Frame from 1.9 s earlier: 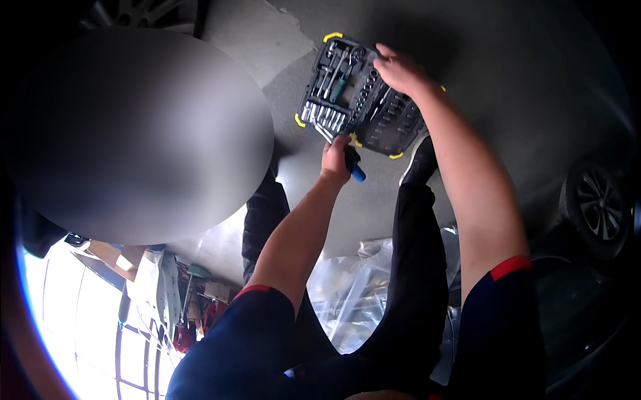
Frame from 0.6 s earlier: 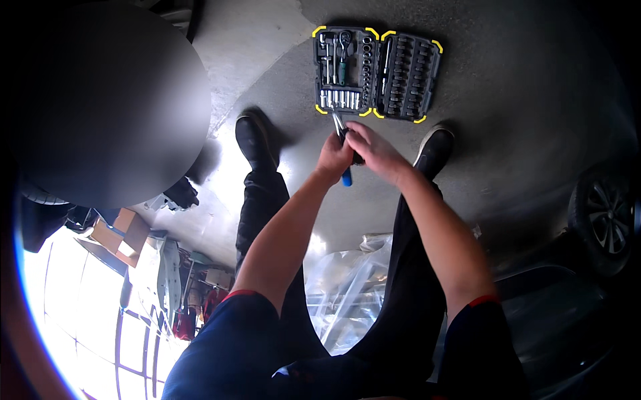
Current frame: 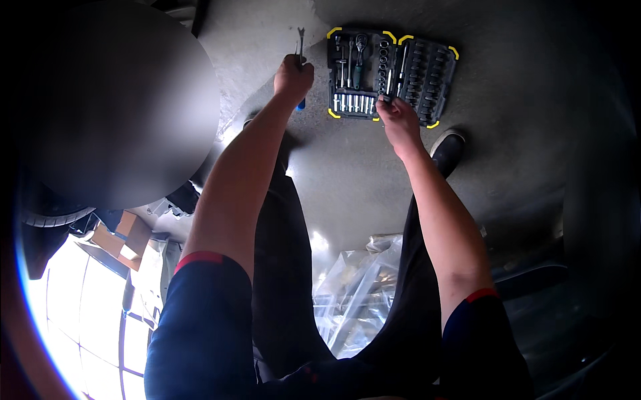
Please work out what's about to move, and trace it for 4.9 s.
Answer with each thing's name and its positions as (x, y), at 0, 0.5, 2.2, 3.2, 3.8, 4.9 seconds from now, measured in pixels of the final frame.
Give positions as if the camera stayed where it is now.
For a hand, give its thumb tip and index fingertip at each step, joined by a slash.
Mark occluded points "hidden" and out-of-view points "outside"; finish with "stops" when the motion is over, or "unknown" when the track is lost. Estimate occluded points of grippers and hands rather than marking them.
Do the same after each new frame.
blue-handled clip remover and green screwdriver bunch: (301, 72) (319, 54) (319, 54) (319, 54) hidden hidden
dark-handled socket driver: (389, 90) (379, 68) hidden hidden hidden hidden
left hand: (310, 58)/(302, 55) (350, 77)/(343, 71) (371, 60)/(357, 64) outside unknown
right hand: (377, 97)/(383, 108) (375, 74)/(385, 76) (368, 130)/(373, 126) unknown

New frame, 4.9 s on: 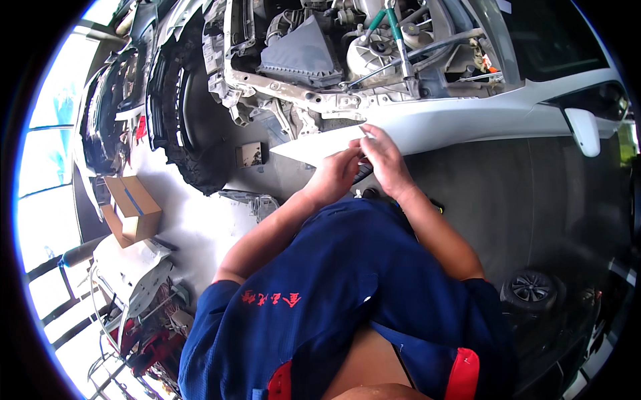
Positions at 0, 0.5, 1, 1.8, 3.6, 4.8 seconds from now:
green-handled ratchet wrench: (359, 155) (352, 136) (408, 120) (378, 117) (406, 122) hidden
chrome deep socket: (364, 131) (353, 114) (399, 99) hidden hidden hidden
left hand: (359, 156)/(365, 148) (344, 134)/(348, 136) (294, 171)/(300, 174) (300, 152)/(307, 153) (260, 222)/(265, 223) (265, 221)/(270, 219)
right hand: (371, 130)/(364, 121) (358, 119)/(355, 105) (401, 88)/(394, 90) (387, 89)/(384, 93) (396, 94)/(399, 90) (397, 88)/(398, 91)

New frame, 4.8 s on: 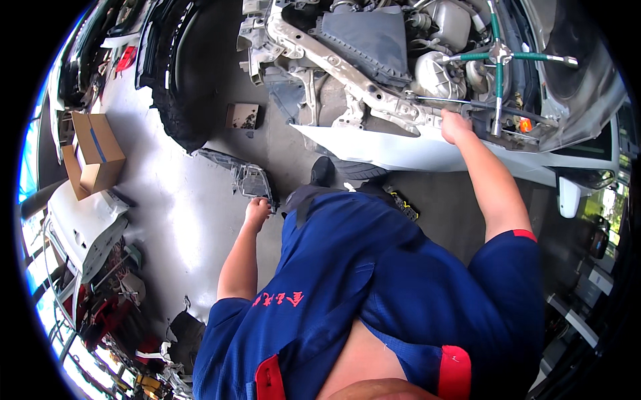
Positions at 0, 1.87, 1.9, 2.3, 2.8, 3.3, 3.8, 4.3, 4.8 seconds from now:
right hand: (449, 115)/(448, 117) (443, 117)/(443, 118) (442, 114)/(443, 115) (444, 118)/(446, 118) (436, 116)/(438, 116) (444, 117)/(443, 121) stops

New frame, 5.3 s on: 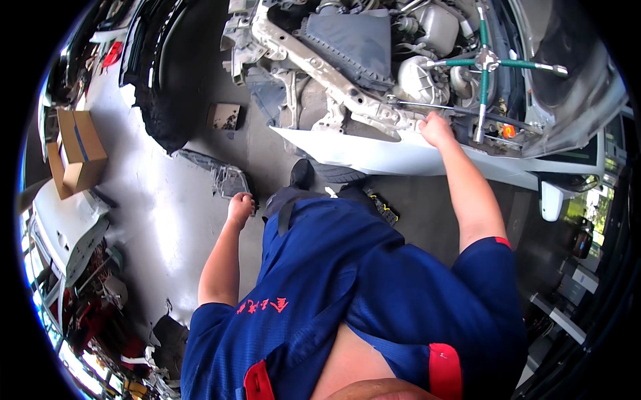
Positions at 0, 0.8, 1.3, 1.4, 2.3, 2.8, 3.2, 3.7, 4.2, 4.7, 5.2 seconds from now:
left hand: (249, 196)/(253, 195) (408, 124)/(405, 122) (407, 130)/(406, 124) (411, 128)/(411, 122) (407, 128)/(406, 122) (418, 134)/(419, 128) (403, 128)/(402, 122) (401, 128)/(402, 123) (406, 129)/(407, 119) stops
right hand: (414, 120)/(424, 121) (422, 129)/(419, 128) (411, 127)/(417, 127) (421, 117)/(420, 120) (418, 126)/(412, 128) (416, 125)/(425, 121) (416, 120)/(417, 123) (419, 121)/(415, 122) (416, 121)/(411, 123) (409, 125)/(409, 123) (409, 127)/(415, 124)

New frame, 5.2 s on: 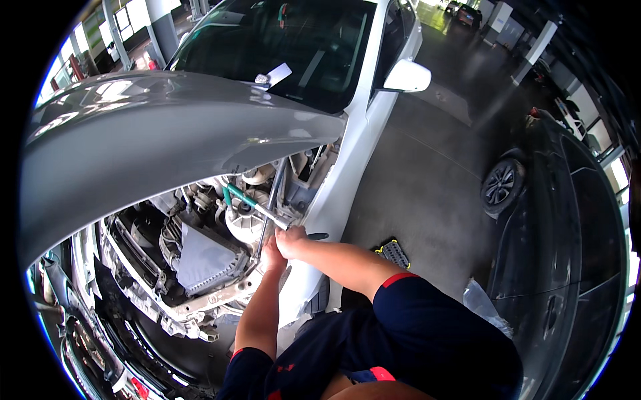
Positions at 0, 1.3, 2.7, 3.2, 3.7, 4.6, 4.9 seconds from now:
green-handled ratchet wrench: (311, 236) (288, 231) (287, 223) (288, 227) hidden hidden (307, 232)
left hand: (285, 242)/(279, 233) (287, 242)/(279, 244) (287, 241)/(280, 242) (287, 242)/(280, 243) (269, 238)/(272, 228) (287, 240)/(279, 230) (283, 242)/(278, 237)
right hand: (281, 243)/(282, 233) (408, 292)/(405, 290) (477, 76)/(481, 83) (323, 255)/(314, 248) (269, 238)/(267, 236) (280, 238)/(281, 233) (283, 242)/(283, 235)

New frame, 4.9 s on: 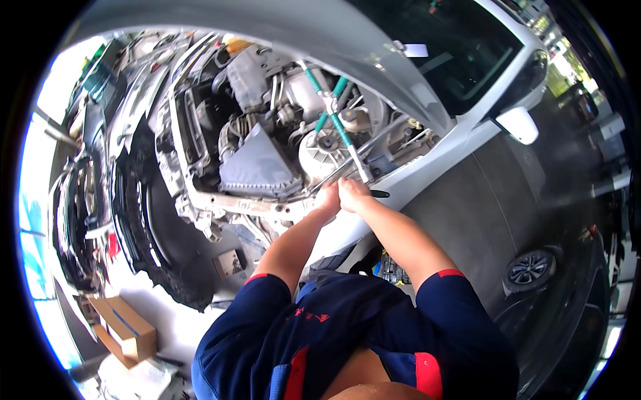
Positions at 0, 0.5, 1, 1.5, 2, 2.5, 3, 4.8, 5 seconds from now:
green-handled ratchet wrench: (373, 193) (362, 197) (385, 233) (429, 199) (428, 205) (428, 210) (428, 205) (415, 197) (414, 196)
chrome deep socket: hidden (353, 192) (372, 211) (422, 175) (412, 188) (418, 202) (411, 193) (400, 178) (400, 174)
left hand: (345, 188)/(344, 181) (348, 200)/(344, 196) (285, 229)/(291, 230) (286, 284)/(290, 279) (353, 208)/(354, 207) (402, 160)/(397, 148) (399, 157)/(391, 152) stops
right hand: (347, 187)/(350, 181) (351, 192)/(356, 195) (375, 209)/(375, 210) (424, 172)/(424, 173) (413, 182)/(412, 185) (421, 192)/(418, 197) (415, 182)/(404, 172) (411, 168)/(409, 162) (412, 163)/(407, 160)

